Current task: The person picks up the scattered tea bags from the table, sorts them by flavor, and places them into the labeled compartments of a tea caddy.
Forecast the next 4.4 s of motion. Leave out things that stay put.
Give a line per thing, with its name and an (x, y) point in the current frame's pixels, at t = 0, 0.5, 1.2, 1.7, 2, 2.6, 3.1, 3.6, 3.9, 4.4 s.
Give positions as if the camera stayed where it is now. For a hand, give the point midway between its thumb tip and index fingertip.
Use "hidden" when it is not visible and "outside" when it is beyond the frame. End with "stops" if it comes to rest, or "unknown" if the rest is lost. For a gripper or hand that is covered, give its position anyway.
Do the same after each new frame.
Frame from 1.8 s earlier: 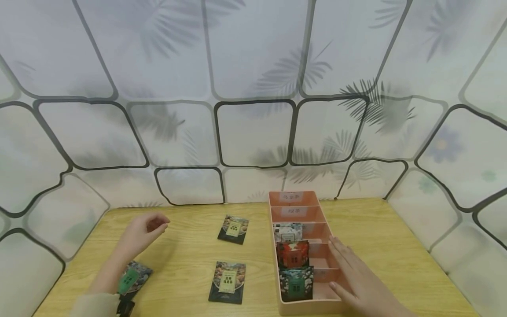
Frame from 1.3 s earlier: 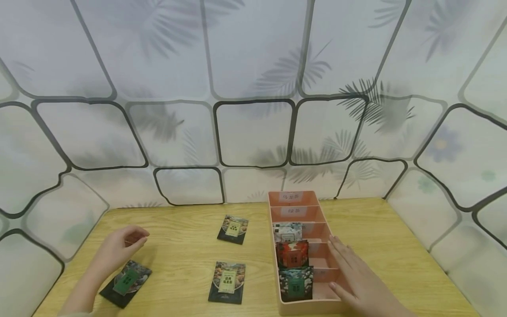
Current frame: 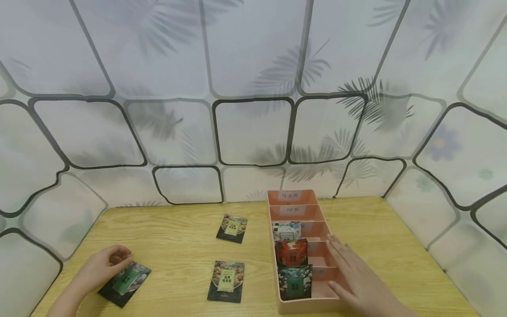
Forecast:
dark tea packet with green label: (125, 284) (125, 284) (125, 283) (125, 283) (126, 282) (129, 278) (137, 269) (150, 256) (159, 248) (181, 237)
left hand: (134, 255) (136, 264) (135, 267) (135, 265) (136, 264) (139, 259) (146, 247) (159, 236) (168, 231) (188, 222)

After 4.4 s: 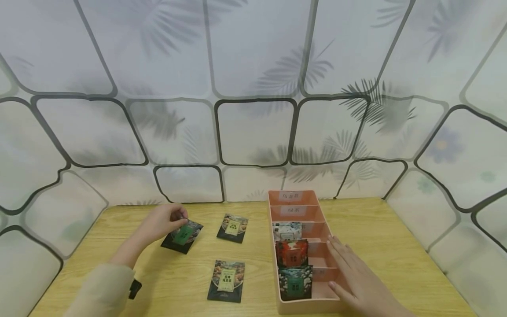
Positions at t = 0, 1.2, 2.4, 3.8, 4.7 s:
dark tea packet with green label: (182, 236) (228, 202) (283, 196) (284, 211) (283, 213)
left hand: (189, 221) (231, 191) (280, 184) (281, 202) (280, 200)

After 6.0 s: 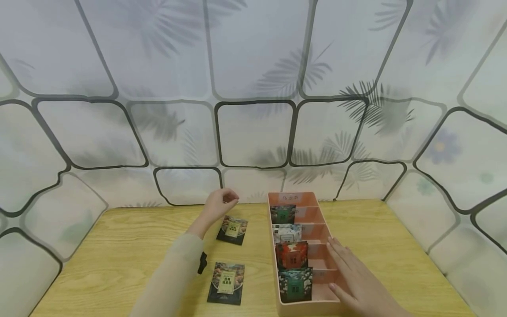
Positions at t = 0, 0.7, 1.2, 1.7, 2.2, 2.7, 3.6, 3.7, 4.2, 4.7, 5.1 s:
dark tea packet with yellow label: (232, 231) (232, 231) (232, 231) (232, 231) (232, 231) (233, 229) (233, 228) (233, 228) (235, 221) (236, 210) (240, 199)
left hand: (238, 200) (227, 207) (223, 211) (227, 215) (229, 220) (229, 221) (227, 216) (227, 215) (228, 207) (228, 197) (231, 188)

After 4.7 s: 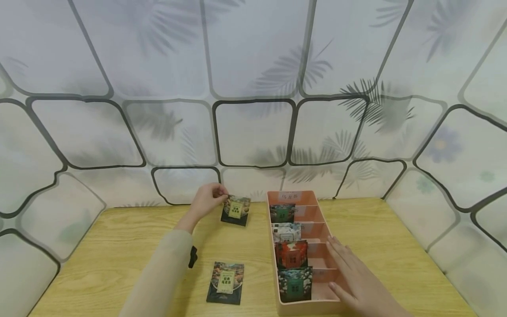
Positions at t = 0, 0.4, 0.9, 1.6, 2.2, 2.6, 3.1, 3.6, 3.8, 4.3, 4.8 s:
dark tea packet with yellow label: (235, 210) (239, 199) (252, 187) (276, 181) (280, 188) (281, 195) stops
left hand: (227, 196) (230, 187) (241, 175) (264, 171) (268, 178) (269, 186) (270, 191) (270, 192) (270, 192) (269, 187) (263, 185)

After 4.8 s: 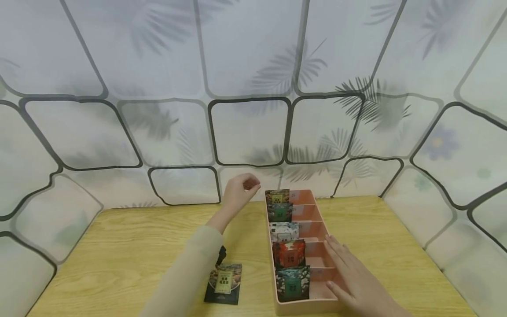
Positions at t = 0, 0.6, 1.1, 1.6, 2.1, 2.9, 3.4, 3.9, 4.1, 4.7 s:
left hand: (261, 185) (254, 194) (244, 213) (229, 234) (224, 249) (222, 262) (221, 265) (222, 270) (222, 272) (224, 275)

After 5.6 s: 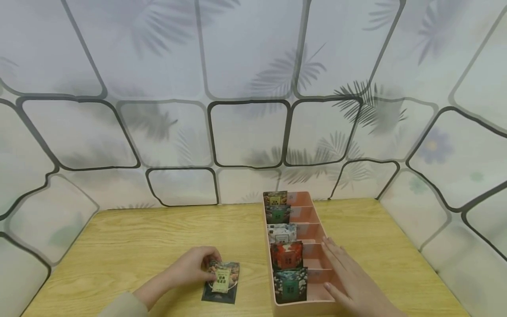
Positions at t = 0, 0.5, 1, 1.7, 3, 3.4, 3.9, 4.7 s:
dark tea packet with yellow label: (221, 282) (222, 282) (222, 273) (224, 249) (263, 191) (273, 189) (278, 187) (276, 195)
left hand: (220, 272) (219, 268) (221, 258) (222, 236) (257, 180) (268, 178) (273, 178) (271, 187)

